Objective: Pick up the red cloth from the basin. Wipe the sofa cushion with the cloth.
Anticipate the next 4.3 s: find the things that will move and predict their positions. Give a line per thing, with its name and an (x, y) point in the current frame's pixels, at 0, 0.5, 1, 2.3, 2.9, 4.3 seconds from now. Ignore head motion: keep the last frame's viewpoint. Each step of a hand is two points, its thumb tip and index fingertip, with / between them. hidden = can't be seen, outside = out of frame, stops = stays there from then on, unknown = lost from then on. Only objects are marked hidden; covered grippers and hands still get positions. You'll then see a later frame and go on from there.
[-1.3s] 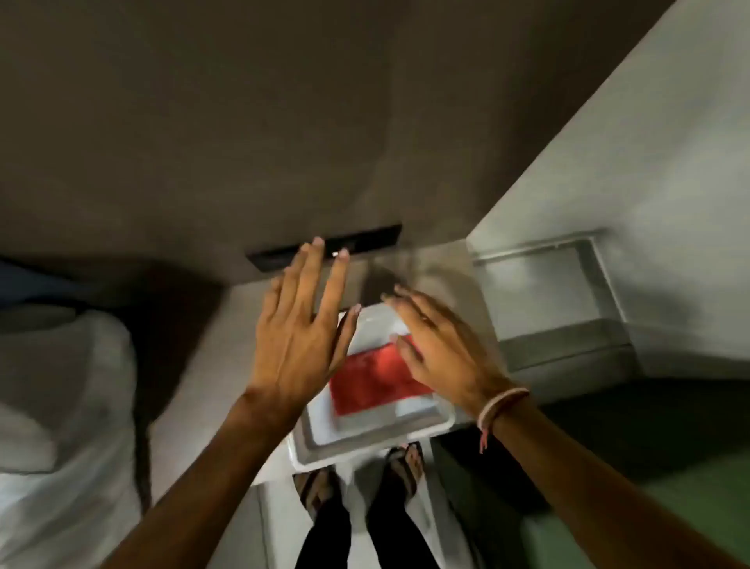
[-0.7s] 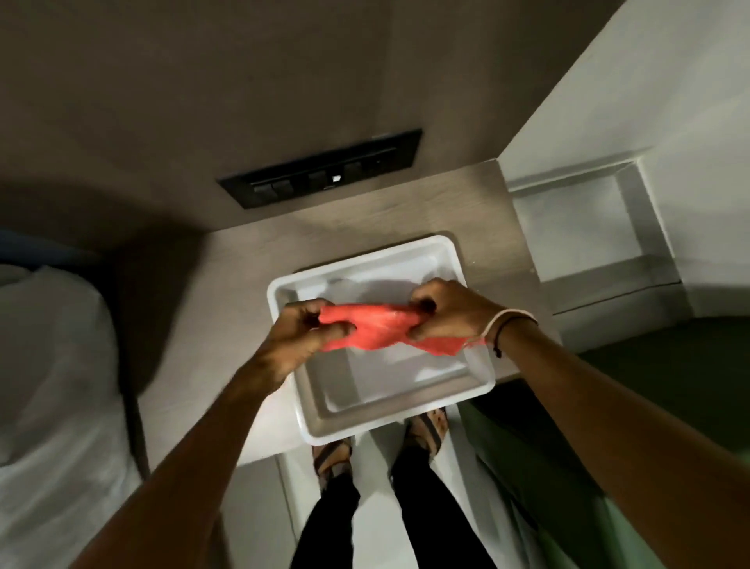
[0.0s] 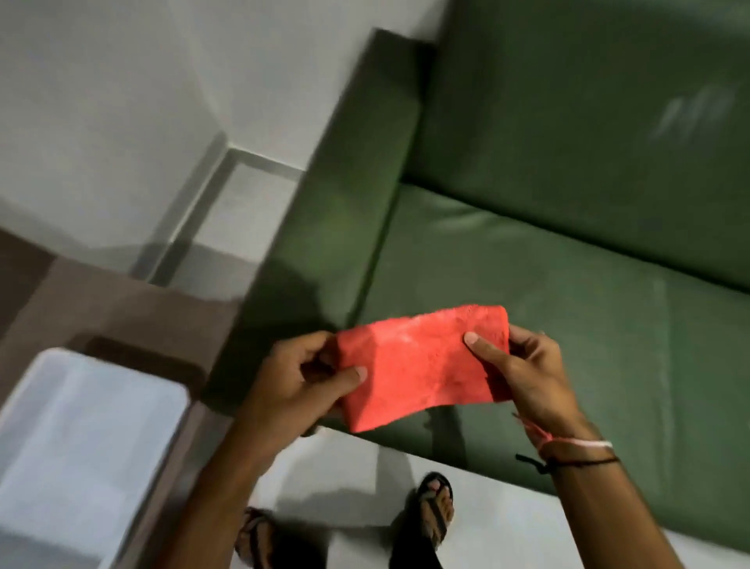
red cloth: (422, 364) (563, 380) (492, 321) (569, 271) (719, 450) outside
left hand: (367, 377)/(362, 355) (473, 334)/(462, 319) (434, 305)/(440, 277) (469, 283)/(460, 248) (640, 357)/(636, 319) (642, 359)/(640, 325)
right hand: (467, 342)/(464, 337) (585, 369)/(622, 359) (459, 313)/(478, 285) (562, 253)/(592, 245) (709, 436)/(725, 415) outside

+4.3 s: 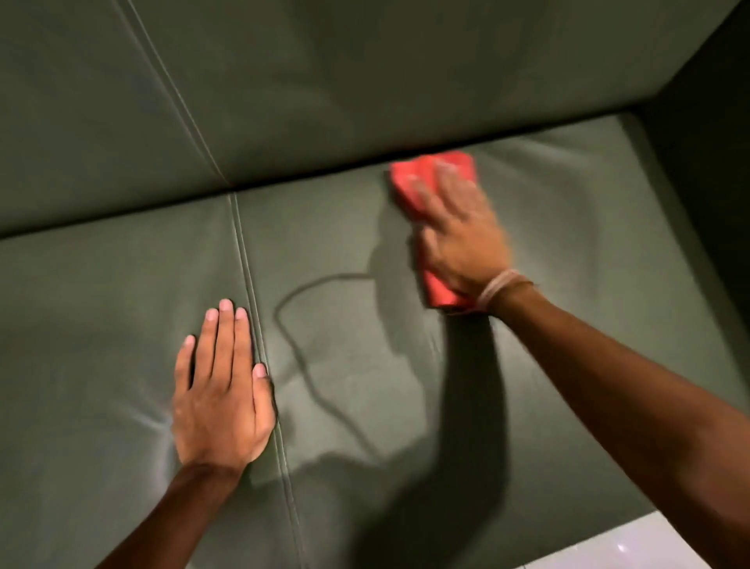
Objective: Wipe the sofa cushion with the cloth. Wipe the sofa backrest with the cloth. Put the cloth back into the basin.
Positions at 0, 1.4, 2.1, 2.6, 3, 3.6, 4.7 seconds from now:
red cloth: (441, 225) outside outside outside outside outside outside
left hand: (250, 367)/(228, 314) outside unknown
right hand: (429, 232)/(417, 182) outside outside outside outside outside outside

